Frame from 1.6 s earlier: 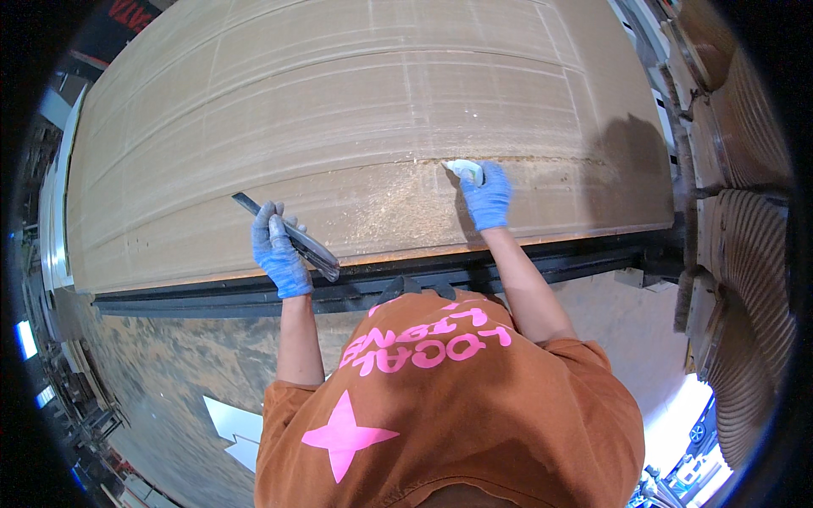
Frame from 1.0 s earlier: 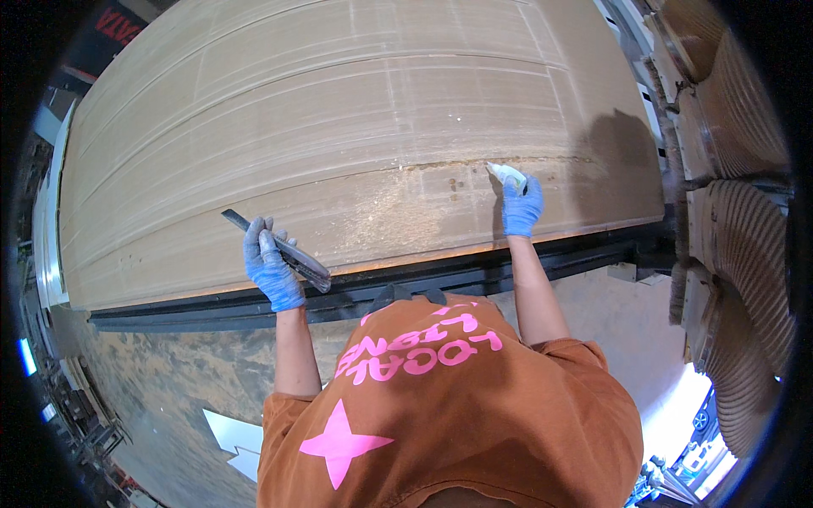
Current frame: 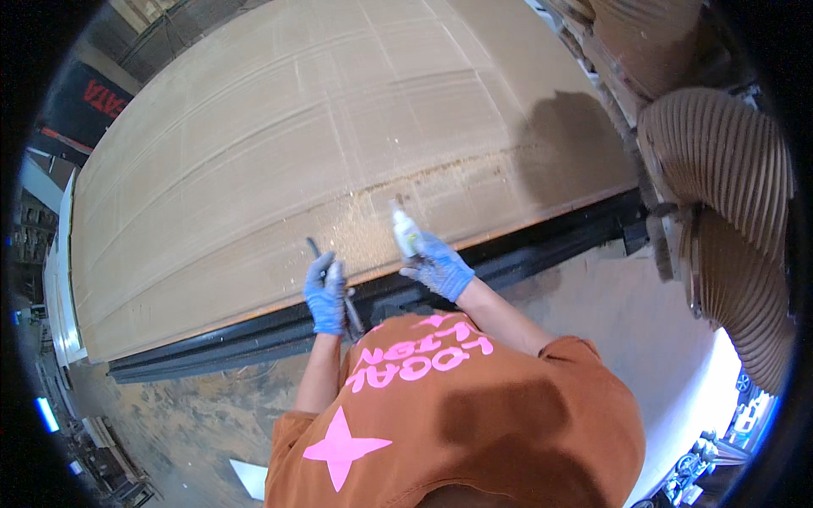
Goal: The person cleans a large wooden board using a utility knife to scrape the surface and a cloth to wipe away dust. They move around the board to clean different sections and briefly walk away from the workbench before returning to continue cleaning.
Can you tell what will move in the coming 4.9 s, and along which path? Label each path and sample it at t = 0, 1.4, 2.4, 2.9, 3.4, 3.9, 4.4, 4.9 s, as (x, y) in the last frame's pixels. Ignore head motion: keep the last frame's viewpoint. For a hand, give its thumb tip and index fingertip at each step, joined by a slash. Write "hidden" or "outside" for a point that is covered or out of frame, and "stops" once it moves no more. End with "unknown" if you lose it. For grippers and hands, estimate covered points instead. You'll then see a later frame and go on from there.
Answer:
utility knife: (338, 290) (256, 348) (224, 330) (233, 315) (225, 328) (225, 324) stops
small white glue bottle: (405, 232) (244, 329) (215, 314) (230, 297) (214, 309) stops
left hand: (336, 265)/(331, 256) (247, 329)/(248, 323) (220, 312)/(221, 308) (234, 299)/(232, 295) (215, 308)/(219, 304) (216, 305)/(218, 300) stops
right hand: (421, 240)/(410, 237) (381, 233)/(398, 210) (290, 311)/(287, 298) (425, 204)/(441, 193) (375, 184)/(381, 170) (329, 261)/(333, 219) (328, 263)/(328, 222) (333, 257)/(338, 219)

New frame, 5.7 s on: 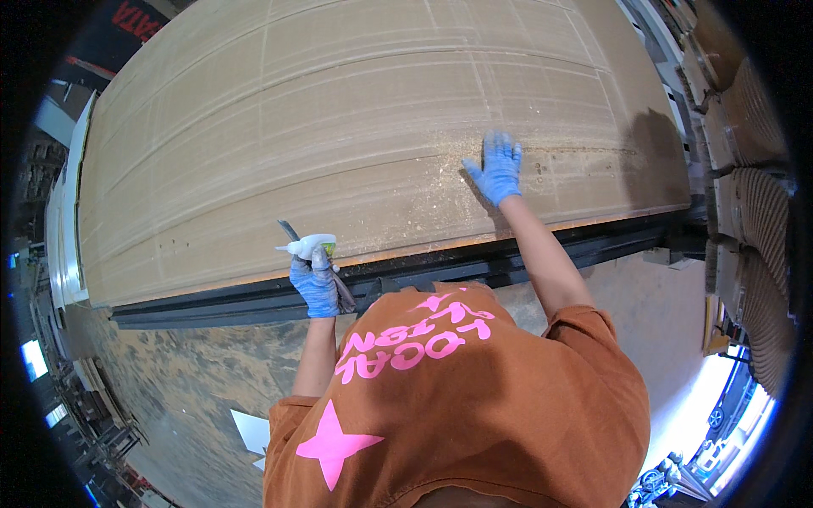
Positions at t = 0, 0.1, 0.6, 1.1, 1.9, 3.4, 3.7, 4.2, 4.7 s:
utility knife: (327, 269) (326, 268) (325, 270) (325, 270) (326, 270) (413, 318) (408, 347) (349, 439) (330, 479)
small white glue bottle: (311, 245) (311, 243) (309, 246) (310, 247) (311, 248) (407, 299) (395, 335) (343, 433) (324, 478)
left hand: (318, 246)/(318, 238) (318, 245)/(317, 238) (316, 247)/(315, 239) (317, 248)/(316, 242) (318, 247)/(317, 241) (415, 299)/(411, 291) (401, 335)/(396, 328) (348, 433)/(342, 430) (323, 476)/(320, 473)
right hand: (465, 165)/(489, 134) (443, 170)/(463, 134) (413, 203)/(425, 164) (426, 263)/(417, 223) (426, 195)/(429, 156) (470, 287)/(463, 275) (459, 290)/(461, 283) (395, 354)/(393, 343) (339, 376)/(339, 365)

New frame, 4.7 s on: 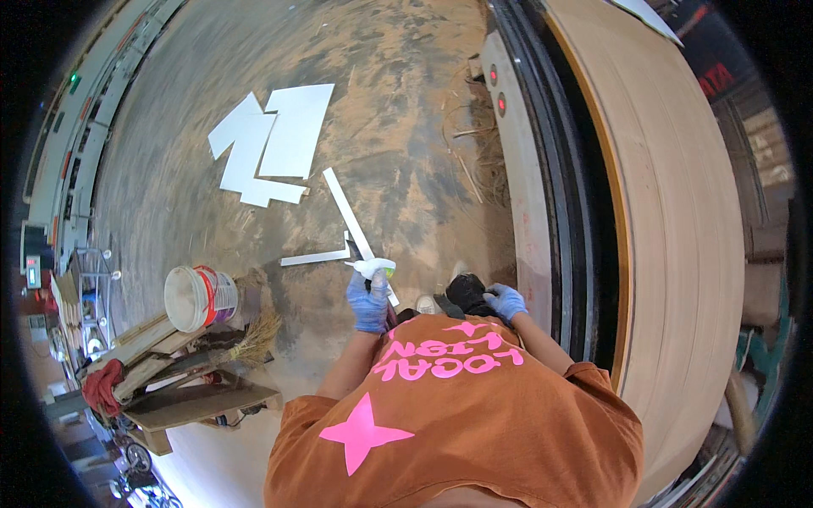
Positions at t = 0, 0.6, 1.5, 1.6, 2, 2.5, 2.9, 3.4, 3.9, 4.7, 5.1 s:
utility knife: (371, 277) (382, 102) outside outside outside (451, 21) (453, 19) (461, 21) (461, 19) outside outside
small white glue bottle: (372, 267) (386, 98) outside outside outside (454, 21) (455, 19) (462, 22) (462, 20) outside outside
handful of sawdust: hidden hidden hidden hidden hidden hidden hidden hidden (547, 60) outside (474, 10)
left hand: (382, 269)/(380, 262) (394, 96)/(390, 98) outside outside outside (456, 21)/(456, 23) (459, 23)/(458, 22) (466, 20)/(463, 26) (467, 20)/(464, 23) outside outside
right hand: (485, 295)/(488, 292) (509, 170)/(512, 176) (472, 60)/(472, 67) (472, 54)/(474, 61) (473, 31)/(473, 33) (513, 85)/(518, 85) (515, 84)/(523, 87) (539, 45)/(546, 47) (544, 57)/(548, 64) outside (484, 16)/(478, 12)

